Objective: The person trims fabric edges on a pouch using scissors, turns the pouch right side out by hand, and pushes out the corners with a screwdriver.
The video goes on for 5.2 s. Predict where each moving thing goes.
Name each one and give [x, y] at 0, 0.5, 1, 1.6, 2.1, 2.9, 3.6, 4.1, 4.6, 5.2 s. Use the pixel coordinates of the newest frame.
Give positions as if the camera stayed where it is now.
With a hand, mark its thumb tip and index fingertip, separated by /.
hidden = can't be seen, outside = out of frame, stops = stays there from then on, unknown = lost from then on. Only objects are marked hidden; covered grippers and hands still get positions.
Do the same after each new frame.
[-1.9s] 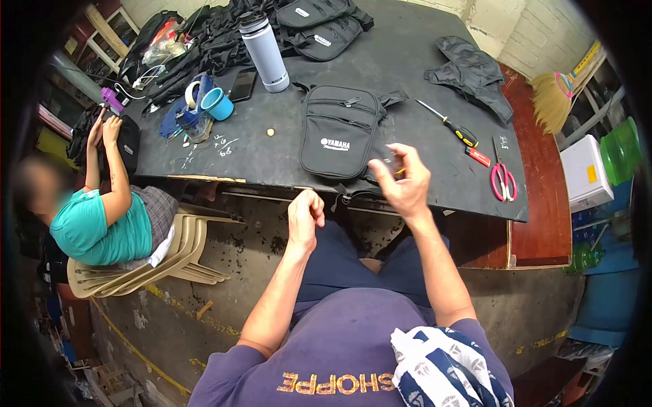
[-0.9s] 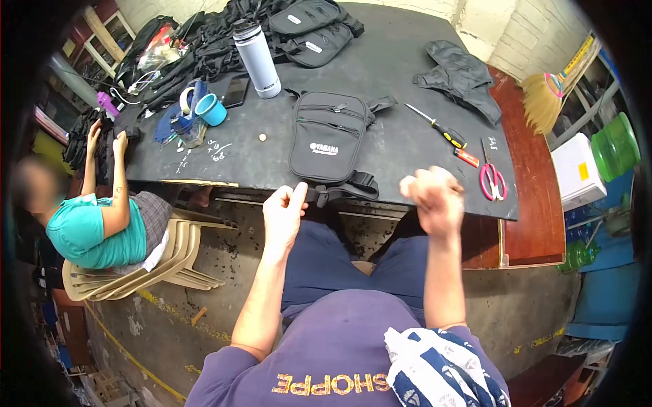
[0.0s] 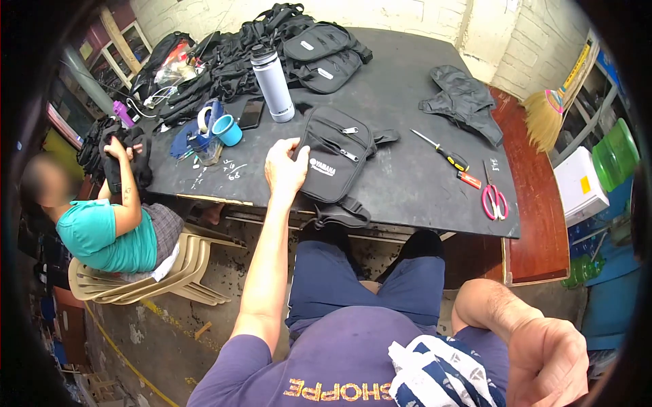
black Yamaha pouch: [334, 156] [314, 166] [327, 182] [349, 211] [344, 217] [290, 255] [290, 216] [284, 221] [292, 216] [305, 245]
small yellow thread snips: hidden [442, 181] [421, 182] stops
left hand: [306, 151]/[299, 142] [299, 200]/[304, 193] [284, 178]/[276, 175] [307, 192]/[292, 176] [306, 194]/[305, 186] [277, 259]/[282, 218] [319, 199]/[318, 187] [273, 214]/[260, 191] [271, 226]/[259, 205] [319, 269]/[306, 274]
right hand: outside [435, 190]/[448, 168] [420, 185]/[423, 173] [380, 174]/[378, 151] [372, 187]/[370, 169] [378, 204]/[372, 185] [333, 238]/[343, 242] [312, 227]/[320, 210] [311, 199]/[313, 207] [305, 191]/[309, 202]

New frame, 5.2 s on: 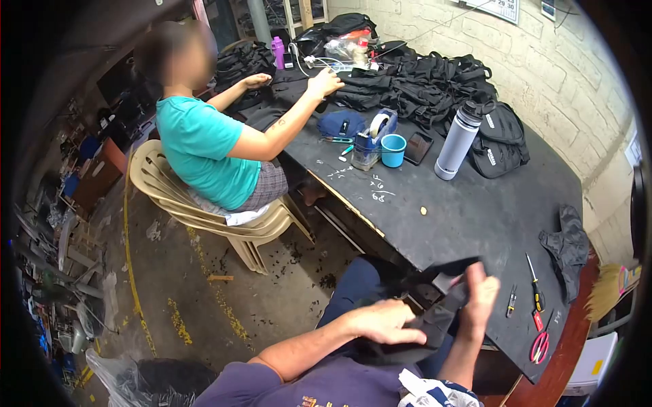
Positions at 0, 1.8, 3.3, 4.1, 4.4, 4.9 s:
black Yamaha pouch: [423, 310] [511, 269] [461, 236] [464, 255] stops
black and yellow screwdriver: [535, 284] [535, 284] [495, 283] [446, 288] [440, 296] [455, 288]
left hand: [424, 337]/[403, 331] [513, 240]/[520, 228] [447, 195]/[448, 173] [445, 230]/[452, 207] [444, 228]/[454, 212] [442, 217]/[457, 202]

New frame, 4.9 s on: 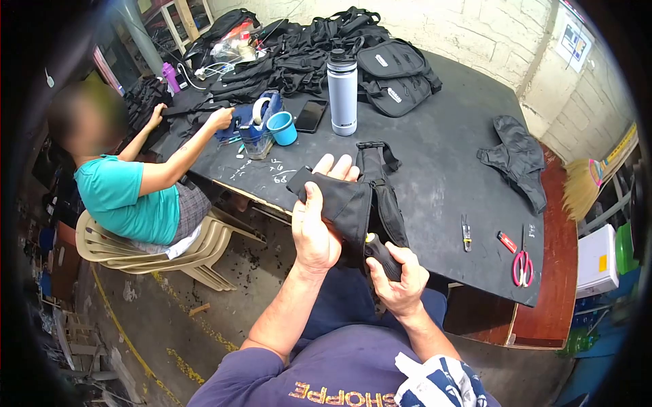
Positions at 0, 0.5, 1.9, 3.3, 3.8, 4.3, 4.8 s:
black Yamaha pouch: [354, 207] [365, 215] [364, 221] [366, 233] [362, 231] [361, 229] [376, 237]
black and yellow screwdriver: [374, 245] [379, 260] [374, 263] [372, 262] [365, 264] [360, 268] [377, 273]
left hand: [305, 180]/[329, 156] [334, 191]/[345, 168] [336, 183]/[344, 161] [336, 199]/[371, 188] [330, 196]/[345, 171] [333, 195]/[342, 171] [362, 207]/[376, 181]
right hand: [367, 260]/[389, 246] [364, 273]/[374, 258] [373, 274]/[387, 259] [367, 279]/[372, 260] [364, 279]/[372, 261] [363, 283]/[365, 260] [372, 287]/[373, 262]

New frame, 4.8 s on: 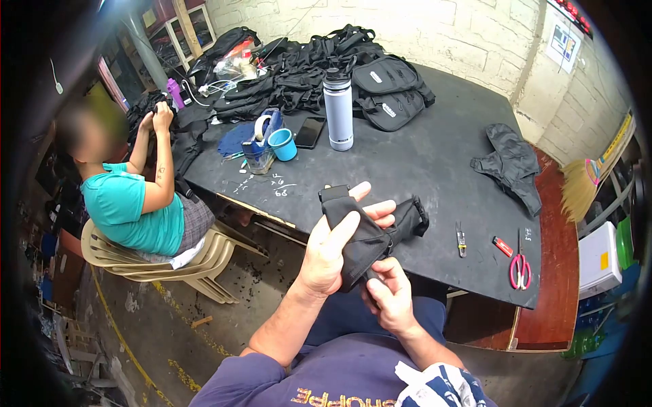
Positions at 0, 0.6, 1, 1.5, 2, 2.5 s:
black Yamaha pouch: [367, 240] [357, 246] [351, 231] [362, 235] [361, 241] [366, 244]
black and yellow screwdriver: [371, 277] [365, 282] [369, 269] [379, 273] [383, 269] [376, 281]
left hand: [353, 212]/[366, 190] [333, 219]/[355, 204] [320, 200]/[335, 177] [342, 213]/[355, 185] [333, 211]/[363, 202] [346, 215]/[366, 202]
right hand: [366, 289]/[367, 266] [363, 295]/[361, 269] [363, 282]/[374, 261] [366, 279]/[378, 254] [379, 281]/[389, 262] [371, 291]/[375, 271]

